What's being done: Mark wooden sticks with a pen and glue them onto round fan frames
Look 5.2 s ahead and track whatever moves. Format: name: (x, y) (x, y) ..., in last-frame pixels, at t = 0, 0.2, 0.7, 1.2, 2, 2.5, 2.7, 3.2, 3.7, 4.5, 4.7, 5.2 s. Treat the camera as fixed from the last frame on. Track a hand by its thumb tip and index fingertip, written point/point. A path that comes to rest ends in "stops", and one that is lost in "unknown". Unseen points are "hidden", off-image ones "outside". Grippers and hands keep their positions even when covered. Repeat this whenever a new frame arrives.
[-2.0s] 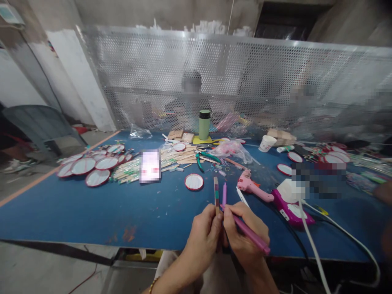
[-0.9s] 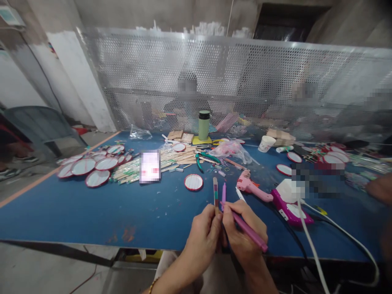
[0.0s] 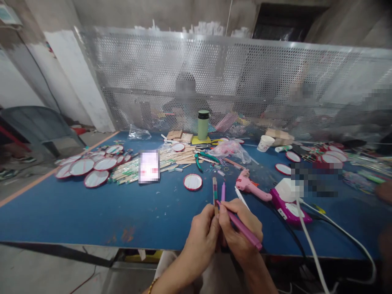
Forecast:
pink marker pen: (241, 226) (243, 228) (241, 227) (246, 230) (247, 231) (242, 233) (247, 232) (244, 231) (243, 230) (244, 231) (244, 231) (247, 232)
right hand: (223, 205)/(219, 208) (223, 205)/(219, 208) (223, 206)/(219, 209) (224, 207)/(221, 211) (225, 208)/(220, 213) (221, 211)/(217, 215) (224, 209)/(220, 214) stops

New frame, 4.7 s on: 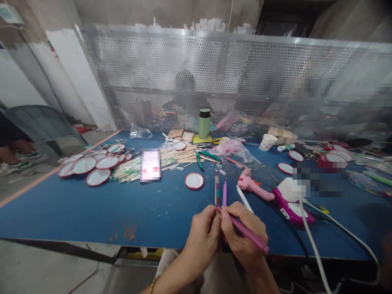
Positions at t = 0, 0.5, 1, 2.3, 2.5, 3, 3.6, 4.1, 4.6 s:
pink marker pen: (246, 230) (249, 231) (250, 232) (247, 232) (246, 231) (246, 231) (249, 232) (252, 235) (248, 235)

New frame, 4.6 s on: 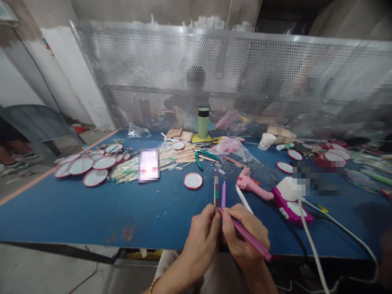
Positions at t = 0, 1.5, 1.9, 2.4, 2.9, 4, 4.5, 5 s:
pink marker pen: (247, 236) (246, 237) (244, 236) (248, 235) (245, 233) (246, 232) (248, 234) (257, 230)
right hand: (225, 212)/(220, 217) (225, 211)/(220, 214) (225, 212)/(219, 215) (226, 210)/(222, 214) (225, 209)/(221, 212) (225, 209)/(221, 211) (225, 209)/(221, 213) (237, 206)/(232, 206)

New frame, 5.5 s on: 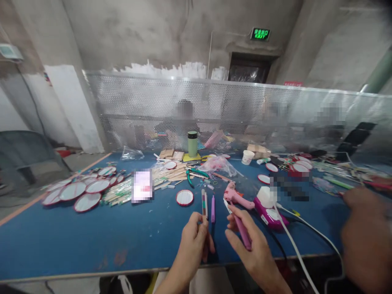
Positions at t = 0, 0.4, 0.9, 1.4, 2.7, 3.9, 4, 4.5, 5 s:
pink marker pen: (241, 228) (231, 215) (221, 202) (219, 199) (225, 207) stops
light purple marker pen: (213, 209) (213, 209) (211, 214) (214, 199) (221, 206) stops
pale lilac marker pen: (206, 205) (206, 205) (206, 205) (210, 197) (217, 204) stops
left hand: (210, 217)/(208, 229) (210, 215)/(207, 228) (207, 214)/(205, 228) (206, 214)/(204, 226) (217, 210)/(207, 216) (207, 234)/(209, 232) (215, 243)/(212, 233) (212, 240)/(212, 231) (211, 238)/(211, 229)
right hand: (229, 229)/(227, 211) (228, 213)/(222, 200) (215, 220)/(210, 219) (217, 216)/(207, 212) (210, 216)/(213, 231) (226, 211)/(232, 225) (234, 209)/(237, 218) (238, 199)/(237, 199) (240, 197)/(237, 198)

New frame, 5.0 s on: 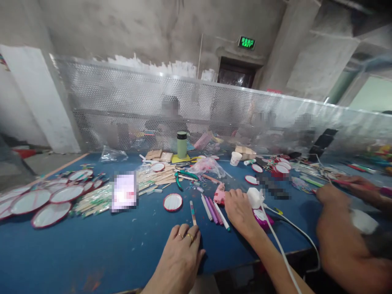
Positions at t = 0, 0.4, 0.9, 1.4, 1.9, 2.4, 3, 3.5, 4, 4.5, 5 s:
pink hot glue gun: (222, 196) (223, 194) (231, 205) (227, 219) (223, 221) stops
left hand: (201, 244)/(202, 235) (201, 245)/(203, 236) (202, 250)/(202, 235) (212, 260)/(201, 234) (222, 277)/(201, 236) (222, 278)/(202, 239) (221, 277)/(201, 239) (221, 276)/(202, 243) (220, 279)/(201, 244) stops
right hand: (230, 199)/(227, 200) (229, 199)/(224, 193) (228, 218)/(228, 207) (228, 227)/(225, 223) (225, 229)/(224, 229) (224, 230)/(224, 230) (221, 226)/(217, 221) (222, 226)/(219, 222) (222, 228)/(218, 223) (223, 228)/(220, 225) (222, 226)/(216, 223)

